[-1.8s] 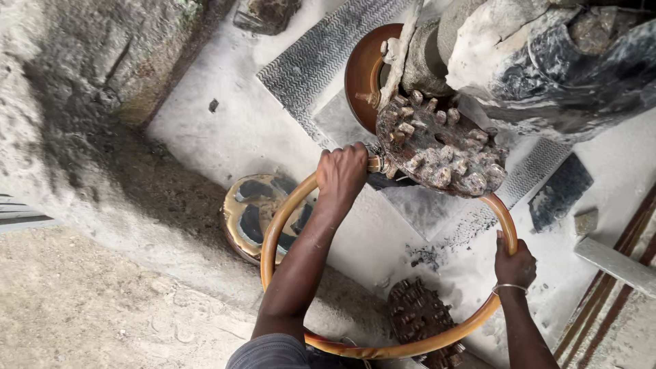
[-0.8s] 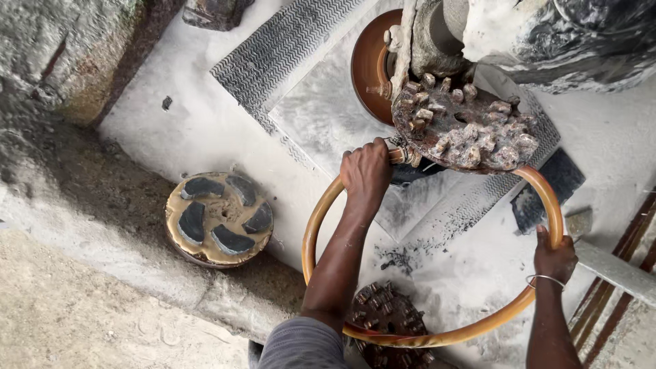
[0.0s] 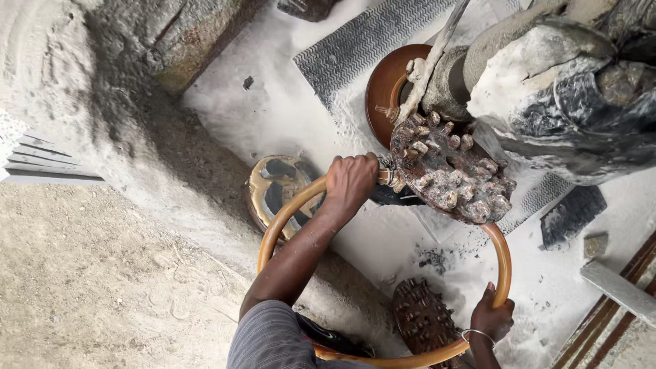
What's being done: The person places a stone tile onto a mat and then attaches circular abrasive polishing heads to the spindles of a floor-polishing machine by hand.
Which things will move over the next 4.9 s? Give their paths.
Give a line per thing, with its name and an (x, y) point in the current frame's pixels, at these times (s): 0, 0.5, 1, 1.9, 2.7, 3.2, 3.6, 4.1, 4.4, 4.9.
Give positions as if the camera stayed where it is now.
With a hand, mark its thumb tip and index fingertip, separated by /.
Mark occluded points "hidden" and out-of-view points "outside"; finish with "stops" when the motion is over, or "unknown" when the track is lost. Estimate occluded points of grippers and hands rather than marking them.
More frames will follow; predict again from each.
stone polishing machine with orange ring handle: (449, 166) (433, 182) (453, 209) (564, 288) (513, 253) (492, 234) (506, 245) (519, 272) (529, 289) (530, 302)
left hand: (366, 169)/(364, 173) (340, 175)/(338, 182) (364, 216)/(366, 215) (471, 310)/(472, 313) (423, 272)/(424, 274) (404, 248)/(404, 250) (413, 258)/(415, 262) (426, 290)/(427, 293) (434, 310)/(436, 308) (441, 327)/(442, 323)
right hand: (490, 281)/(495, 301) (469, 302)/(472, 323) (498, 319)/(505, 338) outside (570, 359)/outside (547, 343)/(559, 368) (560, 352)/outside outside outside outside

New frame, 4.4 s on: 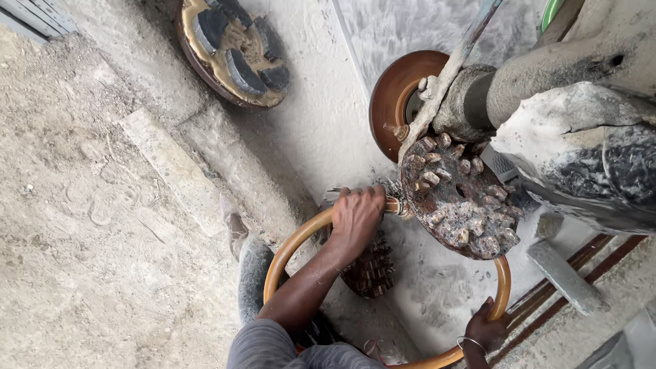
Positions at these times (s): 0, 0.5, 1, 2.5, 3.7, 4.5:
stone polishing machine with orange ring handle: (458, 195) (456, 206) (451, 205) (391, 159) (406, 209) (399, 192)
left hand: (364, 200)/(366, 199) (367, 216)/(369, 212) (362, 212)/(364, 210) (299, 151)/(297, 153) (316, 221)/(319, 221) (310, 194)/(311, 199)
right hand: (489, 289)/(497, 309) (492, 298)/(503, 317) (478, 311)/(492, 315) (403, 291)/(410, 306) (426, 330)/(436, 342) (409, 322)/(415, 335)

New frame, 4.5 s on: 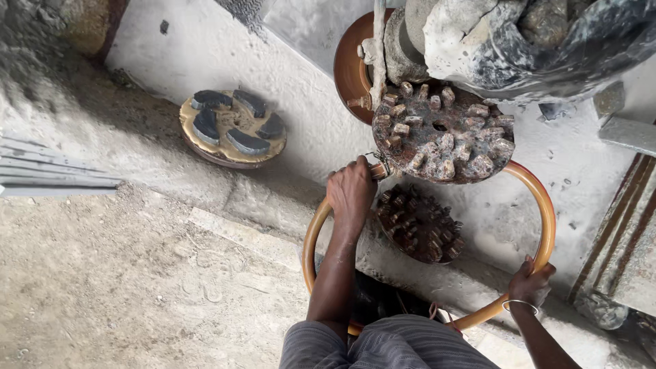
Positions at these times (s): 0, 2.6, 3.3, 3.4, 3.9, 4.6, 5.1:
stone polishing machine with orange ring handle: (442, 130) outside (353, 24) (335, 18) (284, 12) (375, 81) (422, 99)
left hand: (357, 171)/(360, 175) (432, 106)/(428, 99) (218, 93)/(204, 95) (193, 82)/(176, 85) (139, 77)/(123, 86) (261, 155)/(249, 158) (321, 176)/(314, 178)
right hand: (527, 254)/(542, 265) (592, 126)/(611, 127) (429, 202)/(446, 204) (411, 205)/(429, 207) (370, 208)/(387, 206) (454, 227)/(476, 225) (513, 220)/(532, 221)

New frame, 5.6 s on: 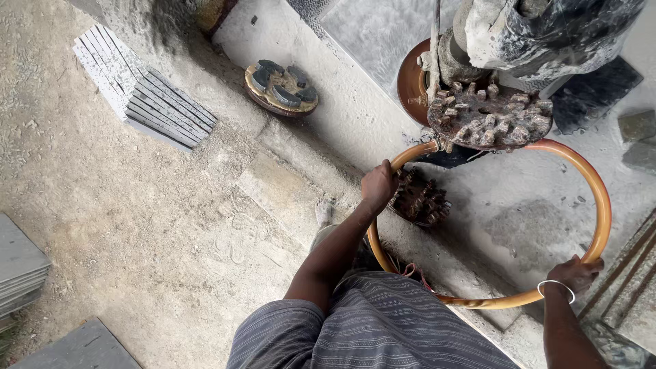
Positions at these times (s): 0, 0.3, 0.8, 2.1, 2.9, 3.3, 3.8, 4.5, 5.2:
stone polishing machine with orange ring handle: (487, 115) (483, 112) (469, 102) (554, 42) (543, 54) (485, 22) (473, 11) (547, 12) (586, 32)
left hand: (395, 173)/(387, 171) (394, 170)/(383, 167) (370, 152)/(363, 151) (448, 122)/(440, 118) (430, 129)/(425, 114) (366, 98)/(361, 89) (365, 108)/(358, 101) (291, 180)/(287, 180) (292, 276)/(288, 276)
right hand: (575, 248)/(604, 249) (568, 249)/(597, 250) (545, 256)/(554, 262) (566, 231)/(571, 246) (534, 238)/(548, 251) (466, 222)/(486, 238) (471, 217)/(503, 233) (440, 168)/(455, 167) (493, 168)/(521, 158)

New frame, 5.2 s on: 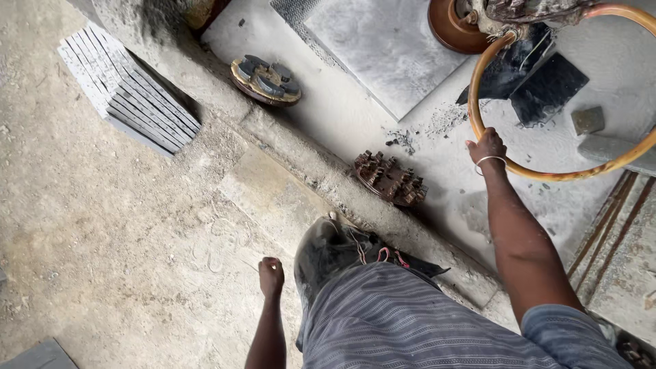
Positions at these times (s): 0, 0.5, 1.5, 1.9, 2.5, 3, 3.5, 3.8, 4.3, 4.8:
stone polishing machine with orange ring handle: (528, 10) (532, 19) (436, 56) (490, 75) (570, 85) (557, 106) (472, 109) (448, 105) (428, 114) (467, 114)
left hand: (280, 252)/(277, 252) (330, 158)/(326, 155) (365, 111)/(347, 114) (422, 129)/(411, 132) (516, 133)/(507, 135) (502, 162)/(494, 159) (411, 149)/(402, 149) (379, 145)/(371, 145) (360, 143)/(355, 146) (402, 139)/(397, 158)
right hand: (466, 139)/(490, 129) (443, 151)/(467, 138) (517, 202)/(529, 204) (587, 204)/(601, 207) (655, 212)/outside (653, 231)/outside (547, 250)/(564, 255) (515, 254)/(531, 260) (500, 254)/(515, 261) (547, 245)/(544, 252)

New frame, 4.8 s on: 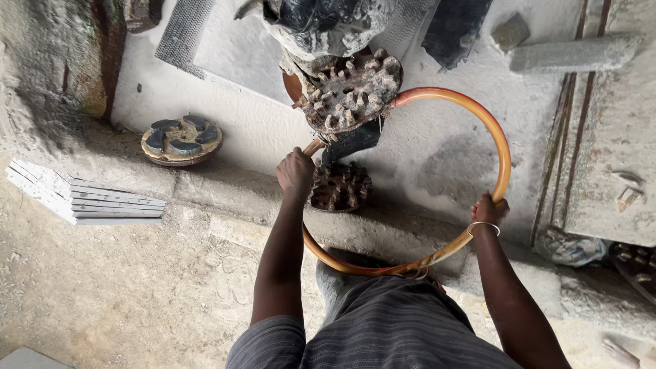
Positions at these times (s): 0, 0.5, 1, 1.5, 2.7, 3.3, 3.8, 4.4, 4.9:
stone polishing machine with orange ring handle: (350, 92) (404, 66) (446, 44) (415, 62) (313, 116) (340, 96) (420, 70) (447, 59) (387, 73)
left hand: (298, 147)/(305, 165) (358, 127)/(360, 141) (409, 120)/(405, 123) (375, 136)/(370, 137) (265, 176)/(260, 183) (291, 155)/(298, 173) (376, 142)/(373, 143) (412, 138)/(406, 139) (336, 149)/(331, 151)
right hand: (486, 187)/(485, 194) (547, 153)/(556, 164) (598, 124)/(617, 133) (561, 144)/(577, 153) (438, 231)/(449, 237) (481, 189)/(480, 200) (570, 154)/(595, 159) (596, 137)/(614, 143) (529, 177)/(545, 183)

